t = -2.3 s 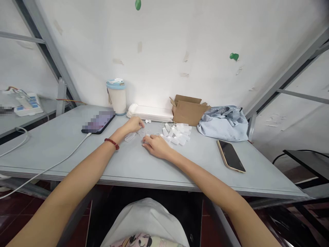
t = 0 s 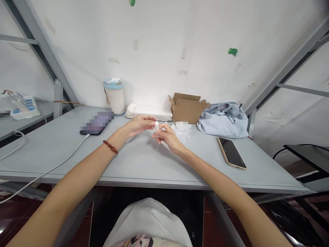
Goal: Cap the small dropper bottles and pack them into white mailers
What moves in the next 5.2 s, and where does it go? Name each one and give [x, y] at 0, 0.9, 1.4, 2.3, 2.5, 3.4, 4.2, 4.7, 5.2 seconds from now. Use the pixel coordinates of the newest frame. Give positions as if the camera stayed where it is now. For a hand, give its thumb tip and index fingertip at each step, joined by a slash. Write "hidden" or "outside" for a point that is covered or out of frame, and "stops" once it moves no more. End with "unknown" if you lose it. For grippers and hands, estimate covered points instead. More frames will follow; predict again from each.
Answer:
small translucent dropper bottle: [157, 132] [157, 132] [157, 131] [158, 131] [158, 130] [159, 129] [160, 129] [160, 126] [161, 126]
left hand: [157, 123]/[157, 121] [157, 124]/[158, 120] [158, 124]/[157, 122] [159, 124]/[158, 125] [158, 125]/[158, 123] [159, 122]/[158, 126] [159, 124]/[155, 130] [159, 122]/[153, 128] [161, 123]/[159, 128]
right hand: [157, 130]/[161, 130] [157, 130]/[161, 130] [155, 128]/[162, 130] [158, 126]/[161, 130] [158, 126]/[161, 130] [157, 127]/[162, 128] [158, 129]/[162, 129] [159, 129]/[161, 126] [162, 125]/[163, 126]

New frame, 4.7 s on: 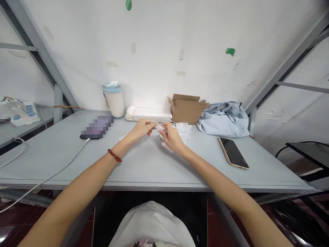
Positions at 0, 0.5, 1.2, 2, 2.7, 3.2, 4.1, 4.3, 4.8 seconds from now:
left hand: [160, 124]/[154, 130] [161, 125]/[159, 130] [161, 123]/[156, 134] [164, 130]/[157, 135] [127, 136]/[133, 134] [127, 136]/[130, 134] [129, 132]/[131, 130] [129, 133]/[132, 130] [127, 134]/[131, 132]
right hand: [160, 131]/[161, 127] [163, 127]/[163, 128] [162, 128]/[161, 128] [164, 123]/[168, 131] [166, 132]/[166, 131] [166, 133]/[166, 132] stops

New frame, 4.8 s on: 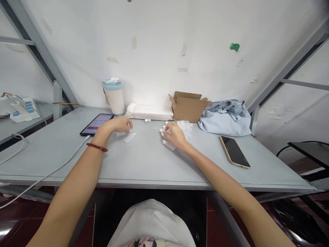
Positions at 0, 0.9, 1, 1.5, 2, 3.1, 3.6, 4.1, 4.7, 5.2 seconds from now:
small translucent dropper bottle: [121, 134] [142, 129] [145, 128] [160, 124] [161, 126] [164, 125] [165, 124] [164, 124] stops
white dropper cap: [146, 121] [146, 121] [146, 121] [146, 121] [146, 121] [146, 121] [146, 121] hidden hidden [159, 122]
left hand: [127, 132]/[131, 129] [131, 129]/[133, 128] [133, 127]/[136, 126] [162, 126]/[161, 123] [162, 122]/[162, 124] [142, 121]/[144, 121] [144, 123]/[151, 122] [144, 123]/[148, 122] [139, 124]/[143, 125] [161, 122]/[159, 120]
right hand: [165, 132]/[165, 131] [166, 132]/[165, 131] [165, 132]/[165, 130] [157, 130]/[158, 120] [160, 129]/[160, 121] [162, 127]/[163, 125] [162, 126]/[164, 124] [161, 126]/[164, 124] [161, 128]/[163, 125] [160, 129]/[160, 126]

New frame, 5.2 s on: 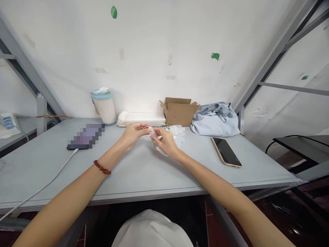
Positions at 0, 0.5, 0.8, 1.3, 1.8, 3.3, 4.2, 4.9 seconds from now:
left hand: [152, 129]/[151, 127] [152, 131]/[152, 124] [152, 130]/[153, 125] [151, 130]/[152, 126] [152, 133]/[153, 134] [152, 128]/[149, 137] [155, 129]/[151, 139] [145, 132]/[145, 133]
right hand: [152, 136]/[152, 133] [152, 136]/[152, 129] [151, 135]/[152, 129] [152, 134]/[153, 129] [152, 135]/[153, 129] [153, 134]/[154, 132] [156, 128]/[159, 134] [156, 127]/[159, 135]

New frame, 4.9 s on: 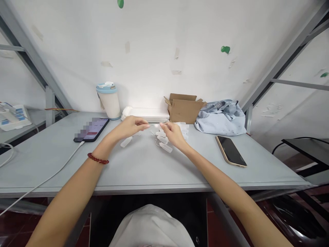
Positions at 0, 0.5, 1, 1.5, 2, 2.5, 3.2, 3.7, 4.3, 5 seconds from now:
small translucent dropper bottle: [126, 142] [127, 142] [140, 134] [149, 124] [151, 127] [151, 127] [150, 130] [149, 129] [149, 126] [157, 127]
white dropper cap: hidden [145, 122] hidden hidden hidden [144, 128] [148, 127] [149, 127] [148, 124] [155, 127]
left hand: [149, 127]/[149, 128] [133, 141]/[134, 138] [145, 131]/[146, 131] [148, 125]/[149, 126] [143, 126]/[150, 128] [144, 129]/[145, 129] [150, 125]/[150, 129] [150, 126]/[150, 131] [149, 123]/[148, 127] [158, 123]/[154, 129]
right hand: [160, 123]/[163, 131] [173, 130]/[173, 130] [147, 137]/[147, 136] [150, 132]/[148, 125] [151, 134]/[149, 126] [151, 133]/[149, 128] [150, 134]/[150, 131] [151, 132]/[150, 130] [151, 130]/[150, 128] [158, 126]/[158, 127]

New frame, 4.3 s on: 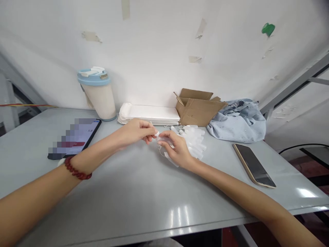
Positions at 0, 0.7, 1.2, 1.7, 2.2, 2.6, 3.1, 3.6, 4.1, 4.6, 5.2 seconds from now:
small translucent dropper bottle: [160, 139] [170, 140] [172, 143] [174, 145] [174, 143] [174, 143] [174, 143] [171, 139] [171, 139] [172, 142] [172, 141]
white dropper cap: [157, 134] [167, 139] [170, 141] [171, 144] [171, 141] [171, 142] [171, 142] [166, 137] [167, 138] [168, 140] [169, 141]
left hand: [159, 133]/[157, 138] [172, 134]/[165, 140] [173, 139]/[169, 143] [176, 146]/[174, 141] [176, 141]/[168, 150] [176, 143]/[170, 149] [176, 144]/[173, 144] [170, 134]/[164, 141] [170, 135]/[165, 142] [172, 138]/[167, 142] [174, 139]/[164, 148]
right hand: [159, 141]/[158, 138] [170, 137]/[169, 136] [175, 139]/[170, 138] [174, 141]/[172, 144] [175, 140]/[174, 140] [174, 142]/[173, 140] [172, 140]/[173, 142] [171, 140]/[171, 136] [174, 138]/[171, 139] [175, 133]/[179, 144] [173, 137]/[177, 149]

